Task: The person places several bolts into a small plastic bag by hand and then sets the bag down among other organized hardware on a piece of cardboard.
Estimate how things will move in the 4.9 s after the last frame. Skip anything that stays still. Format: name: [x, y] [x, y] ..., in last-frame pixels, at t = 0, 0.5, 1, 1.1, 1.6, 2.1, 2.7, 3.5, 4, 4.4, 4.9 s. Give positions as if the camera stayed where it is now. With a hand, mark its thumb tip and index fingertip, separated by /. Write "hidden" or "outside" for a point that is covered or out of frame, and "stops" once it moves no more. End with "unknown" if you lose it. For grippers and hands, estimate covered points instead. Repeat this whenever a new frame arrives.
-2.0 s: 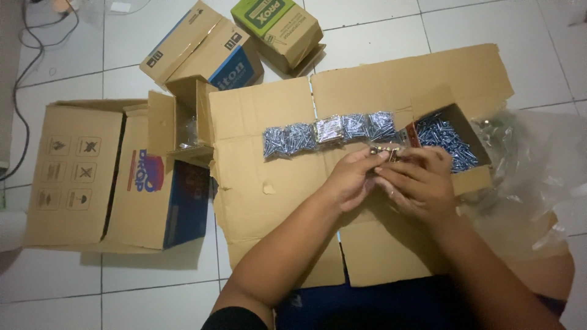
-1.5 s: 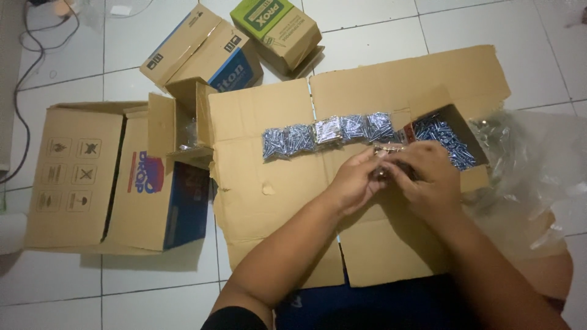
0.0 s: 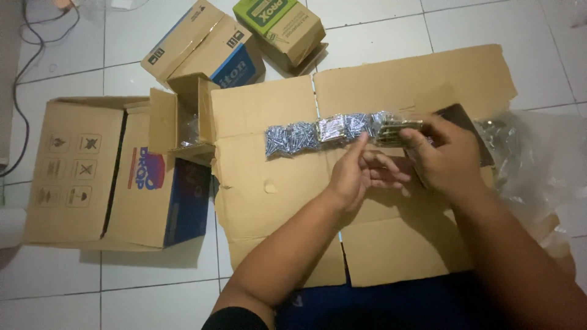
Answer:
small bag of brass-colored bolts: [397, 133] [328, 101] [303, 100] [305, 102] [405, 129] stops
small clear plastic bag: hidden hidden hidden hidden hidden hidden hidden [228, 229] [204, 203] [369, 187] [391, 200]
left hand: [363, 132]/[393, 166] [397, 155]/[403, 169] [397, 160]/[389, 176] [399, 159]/[401, 176] [395, 182]/[406, 167] [343, 172]/[351, 170] [239, 224]/[224, 217] [238, 236]/[239, 236] [187, 219]/[188, 212] [330, 170]/[332, 165] [395, 166]/[403, 160]
right hand: [397, 129]/[406, 130] [345, 95]/[350, 96] [319, 94]/[324, 92] [318, 98]/[327, 95] [323, 90]/[328, 73] [385, 245]/[379, 242] [390, 240]/[385, 234] [386, 243]/[381, 242] [391, 256]/[385, 254] [411, 247]/[403, 239] [393, 214]/[393, 210]

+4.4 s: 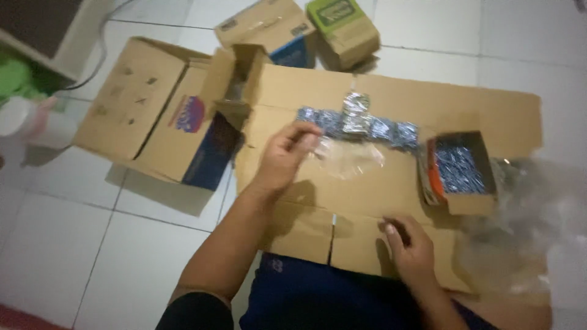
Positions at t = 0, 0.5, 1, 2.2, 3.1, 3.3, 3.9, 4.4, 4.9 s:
small clear plastic bag: [349, 158] [376, 181] [387, 166] [379, 165] [398, 172] [407, 174] [399, 178] [376, 149] [382, 152]
left hand: [315, 138]/[318, 134] [383, 149]/[392, 145] [396, 172]/[389, 152] [392, 158]/[382, 155] [395, 180]/[402, 166] [392, 182]/[401, 176] [387, 193]/[405, 167] [388, 158]/[390, 145] [392, 158]/[393, 147]
right hand: [389, 226]/[384, 220] [376, 193]/[378, 192] [399, 183]/[388, 183] [382, 189]/[384, 173] [419, 171]/[422, 167] [425, 178]/[428, 172] [413, 204]/[407, 187] [415, 150]/[423, 133] [413, 145]/[413, 136]

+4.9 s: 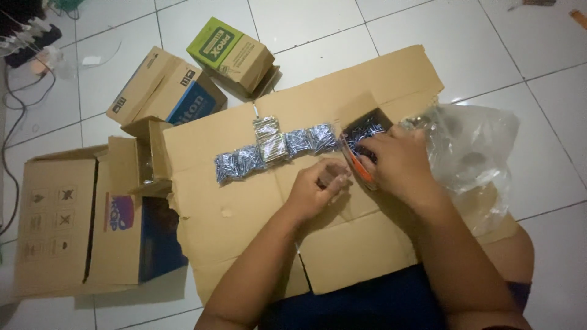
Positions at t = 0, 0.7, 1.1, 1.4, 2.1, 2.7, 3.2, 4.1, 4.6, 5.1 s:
small clear plastic bag: [335, 174] [336, 177] [343, 185] [343, 182] [333, 178] [341, 187] [331, 177] [339, 178] [343, 183] [344, 181]
left hand: [345, 178]/[345, 166] [352, 182]/[345, 167] [354, 182]/[347, 167] [354, 179]/[348, 169] [348, 183]/[343, 168] [356, 189]/[354, 177] [357, 182]/[352, 175] [351, 181]/[346, 177] [358, 185]/[348, 180] [360, 189]/[354, 177]
right hand: [363, 159]/[361, 148] [369, 145]/[365, 142] [354, 180]/[348, 174] [359, 173]/[353, 169] [366, 161]/[362, 150] [365, 166]/[365, 156] [368, 169]/[359, 158] [373, 158]/[372, 154] [361, 178]/[357, 171] [361, 184]/[357, 178]

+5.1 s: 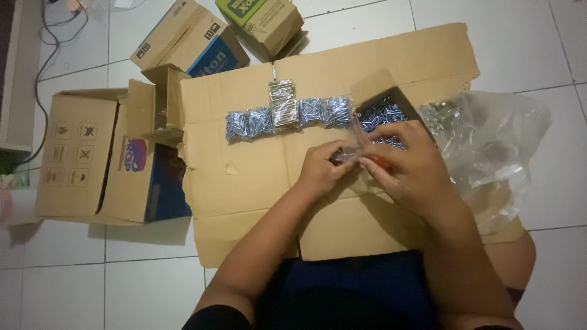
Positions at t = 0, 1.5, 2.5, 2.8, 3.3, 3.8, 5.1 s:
left hand: [365, 165]/[361, 153] [352, 153]/[348, 149] [361, 167]/[355, 157] [362, 157]/[363, 149] [354, 152]/[358, 155] [353, 153]/[352, 154] [360, 155]/[360, 153]
right hand: [366, 158]/[362, 152] [378, 137]/[378, 126] [363, 164]/[365, 152] [372, 149]/[369, 145] [378, 143]/[378, 130] [378, 144]/[378, 137] [379, 144]/[376, 140]

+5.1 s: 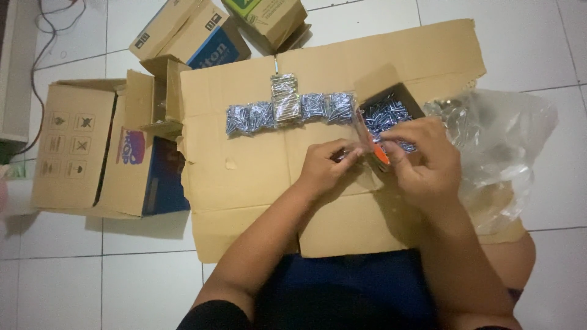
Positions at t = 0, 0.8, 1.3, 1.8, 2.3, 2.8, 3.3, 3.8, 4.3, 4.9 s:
small clear plastic bag: [353, 150] [354, 151] [356, 153] [347, 150] [346, 145] [332, 138] [330, 134] [335, 142] [346, 149] [347, 149]
left hand: [363, 152]/[364, 150] [362, 151]/[365, 151] [367, 160]/[367, 150] [361, 160]/[360, 149] [354, 150]/[353, 143] [352, 145]/[354, 133] [346, 140]/[352, 131] [357, 153]/[349, 143] [359, 154]/[353, 138] [357, 151]/[351, 138]
right hand: [385, 141]/[382, 137] [365, 156]/[369, 141] [374, 145]/[380, 139] [361, 149]/[363, 144] [366, 150]/[361, 137] [381, 139]/[380, 130] [381, 147]/[378, 138] [381, 149]/[376, 142] [374, 146]/[372, 141] [387, 135]/[384, 128]

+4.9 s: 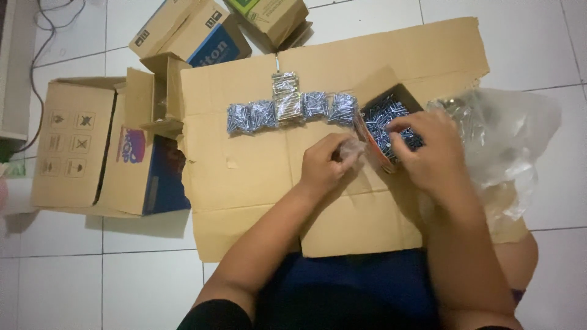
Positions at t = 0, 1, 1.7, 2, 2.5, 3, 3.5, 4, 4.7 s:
small clear plastic bag: [350, 149] [357, 146] [330, 136] [321, 132] [300, 117] [335, 137] [359, 148] [357, 149] [352, 147]
left hand: [360, 152]/[354, 138] [365, 156]/[359, 141] [353, 147]/[344, 133] [344, 143]/[336, 132] [320, 128]/[315, 119] [359, 149]/[348, 139] [362, 156]/[359, 140] [369, 161]/[364, 143] [366, 158]/[361, 146]
right hand: [391, 135]/[388, 128] [379, 147]/[379, 143] [385, 141]/[385, 134] [388, 140]/[388, 133] [391, 134]/[387, 127] [394, 125]/[392, 121] [384, 145]/[381, 143] [381, 158]/[376, 149] [382, 146]/[380, 136]

